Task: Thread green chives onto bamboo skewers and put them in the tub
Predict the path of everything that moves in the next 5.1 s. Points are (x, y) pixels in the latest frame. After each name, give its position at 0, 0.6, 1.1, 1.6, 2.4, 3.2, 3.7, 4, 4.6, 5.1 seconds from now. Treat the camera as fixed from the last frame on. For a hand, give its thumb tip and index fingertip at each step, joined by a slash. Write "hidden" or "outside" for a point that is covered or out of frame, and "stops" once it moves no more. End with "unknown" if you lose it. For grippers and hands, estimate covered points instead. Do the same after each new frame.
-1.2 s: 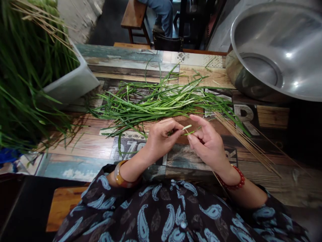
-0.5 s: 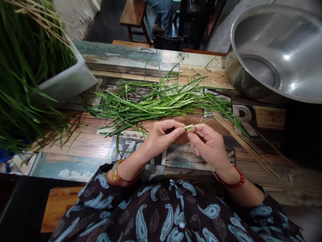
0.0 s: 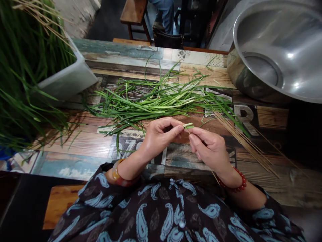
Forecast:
bamboo skewer: (203, 157) (205, 158) (204, 158) (205, 159) (211, 157) (230, 161) (218, 148) (216, 150) (211, 149) (207, 152)
small bunch of green chives: (184, 127) (184, 126) (184, 127) (180, 129) (181, 129) (184, 143) (182, 129) (179, 129) (184, 123) (182, 132)
green chive stalk: hidden hidden hidden hidden hidden hidden hidden (174, 113) (178, 113) (185, 122)
left hand: (187, 128)/(185, 131) (185, 127)/(186, 129) (186, 129)/(185, 131) (189, 132)/(188, 130) (186, 140)/(189, 132) (129, 158)/(135, 142) (179, 107)/(178, 109) (184, 116)/(180, 113) (185, 121)/(190, 119) (188, 122)/(189, 123)
right hand: (190, 137)/(182, 133) (190, 138)/(180, 131) (189, 136)/(183, 133) (188, 134)/(187, 133) (196, 129)/(195, 130) (216, 122)/(213, 122) (202, 121)/(199, 123) (197, 126)/(194, 126) (202, 123)/(201, 124) (193, 135)/(187, 134)

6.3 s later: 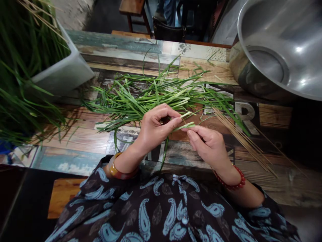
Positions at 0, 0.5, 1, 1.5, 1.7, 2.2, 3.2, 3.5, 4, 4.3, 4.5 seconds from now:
bamboo skewer: (202, 152) (202, 152) (202, 152) (205, 150) (204, 150) (207, 156) (268, 167) (234, 167) (221, 166) (200, 161) (197, 157)
small bunch of green chives: (178, 129) (180, 127) (183, 126) (186, 123) (185, 123) (187, 127) (232, 149) (185, 159) (171, 149) (153, 146) (150, 147)
left hand: (182, 119)/(181, 122) (180, 118)/(178, 122) (181, 120)/(180, 124) (188, 125)/(191, 119) (185, 124)/(184, 130) (188, 128)/(186, 136) (102, 98)/(110, 84) (211, 162)/(218, 143) (163, 166)/(164, 156) (139, 150)/(145, 143) (138, 124)/(142, 119)
right hand: (189, 132)/(180, 132) (188, 131)/(183, 137) (188, 129)/(188, 140) (190, 129)/(189, 137) (189, 131)/(187, 136) (189, 131)/(190, 124) (293, 134)/(271, 132) (238, 135)/(222, 127) (208, 135)/(204, 129) (180, 136)/(181, 137) (179, 135)/(179, 136)

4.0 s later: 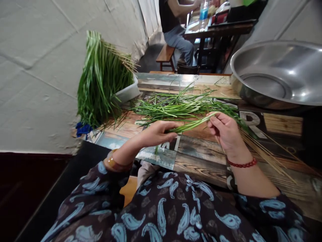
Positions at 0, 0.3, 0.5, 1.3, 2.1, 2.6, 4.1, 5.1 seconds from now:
bamboo skewer: (220, 143) (206, 146) (205, 145) (210, 140) (207, 139) (207, 139) (208, 139) hidden
small bunch of green chives: (184, 128) (172, 133) (169, 134) (183, 127) (186, 129) (186, 130) (187, 130) (190, 126)
green chive stalk: hidden hidden hidden (186, 108) (192, 115) (192, 115) (193, 116) (195, 121)
left hand: (178, 136)/(180, 135) (162, 134)/(166, 132) (163, 118)/(166, 116) (186, 109)/(186, 110) (195, 114)/(195, 117) (195, 114)/(193, 118) (195, 116)/(194, 118) (198, 122)/(199, 124)
right hand: (208, 118)/(207, 118) (191, 125)/(192, 129) (191, 126)/(191, 130) (198, 121)/(198, 123) (198, 123)/(194, 122) stops

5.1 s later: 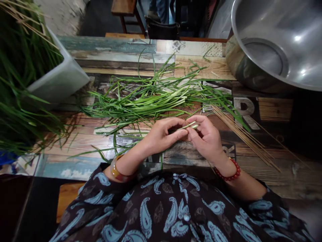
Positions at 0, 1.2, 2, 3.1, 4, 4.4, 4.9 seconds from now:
bamboo skewer: hidden (202, 146) (204, 153) (202, 151) (201, 150) (200, 146) (198, 142)
small bunch of green chives: (176, 136) (173, 131) (172, 136) (174, 139) (175, 138) (175, 125) (174, 124)
green chive stalk: hidden (177, 106) (179, 116) (181, 120) (183, 127) hidden hidden
left hand: (188, 131)/(188, 130) (177, 110)/(181, 107) (183, 118)/(181, 118) (184, 122)/(183, 124) (189, 129)/(185, 133) (184, 129)/(179, 131) (184, 127)/(182, 131)

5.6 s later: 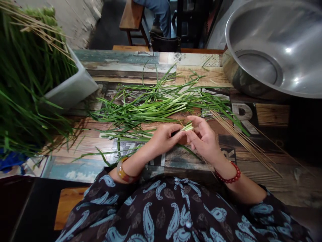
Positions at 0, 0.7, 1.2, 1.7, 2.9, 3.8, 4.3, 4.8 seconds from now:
bamboo skewer: (199, 151) (201, 152) (204, 155) (202, 152) (201, 152) (202, 154) (198, 165) (199, 167)
small bunch of green chives: (180, 132) (172, 140) (172, 138) (173, 140) (175, 141) (180, 139) (169, 152) (169, 152)
green chive stalk: hidden hidden (176, 117) (181, 123) (182, 124) (186, 129) hidden hidden
left hand: (187, 132)/(183, 140) (175, 114)/(173, 116) (177, 119)/(179, 118) (184, 124)/(184, 127) (186, 125)/(184, 127) (187, 128)/(187, 131) (178, 138)/(179, 137) (177, 127)/(177, 128)
right hand: (186, 132)/(186, 123) (188, 130)/(186, 131) (192, 130)/(189, 129) (190, 133)/(184, 127) (190, 132)/(183, 127) (189, 131)/(188, 125) (181, 154)/(176, 151) (179, 155)/(175, 153)

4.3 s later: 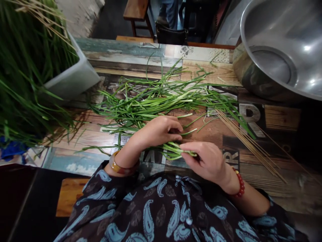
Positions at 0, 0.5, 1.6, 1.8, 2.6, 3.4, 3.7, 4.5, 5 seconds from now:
bamboo skewer: (201, 167) (203, 168) (206, 155) (206, 155) (206, 155) (205, 154) (201, 149) (201, 143) (200, 143)
small bunch of green chives: (171, 151) (171, 151) (174, 140) (174, 140) (175, 140) (177, 140) (178, 130) stops
green chive stalk: (179, 118) (183, 119) (184, 123) (184, 122) (185, 128) hidden hidden hidden hidden
left hand: (181, 136)/(182, 135) (180, 125)/(181, 126) (191, 124)/(184, 126) (190, 123)/(184, 127) (189, 124)/(185, 127) (192, 131)/(191, 132) (191, 124)/(185, 128) (192, 128)/(186, 133) (192, 128)/(187, 132)
right hand: (184, 153)/(179, 151) (182, 155)/(178, 153) (194, 133)/(188, 125) (194, 133)/(188, 125) (194, 132)/(188, 125) (190, 135)/(190, 123) (190, 132)/(191, 120) (192, 132)/(189, 135) (191, 132)/(190, 137)

